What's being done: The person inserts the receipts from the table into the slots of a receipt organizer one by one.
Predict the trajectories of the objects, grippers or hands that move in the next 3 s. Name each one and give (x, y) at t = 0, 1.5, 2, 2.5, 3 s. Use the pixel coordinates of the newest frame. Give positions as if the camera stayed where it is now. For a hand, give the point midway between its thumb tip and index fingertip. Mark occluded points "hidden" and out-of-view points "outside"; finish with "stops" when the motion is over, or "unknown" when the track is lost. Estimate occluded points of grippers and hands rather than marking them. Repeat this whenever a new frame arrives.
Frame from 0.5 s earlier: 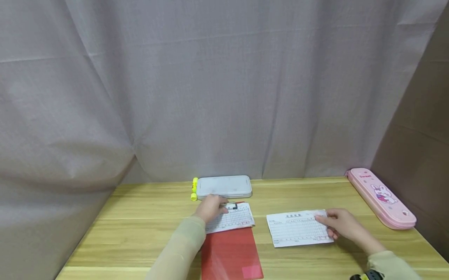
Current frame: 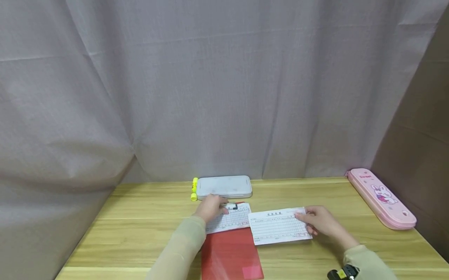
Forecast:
white paper receipt: (280, 226) (239, 225) (232, 225) (230, 225) (229, 220)
right hand: (303, 218) (263, 217) (255, 217) stops

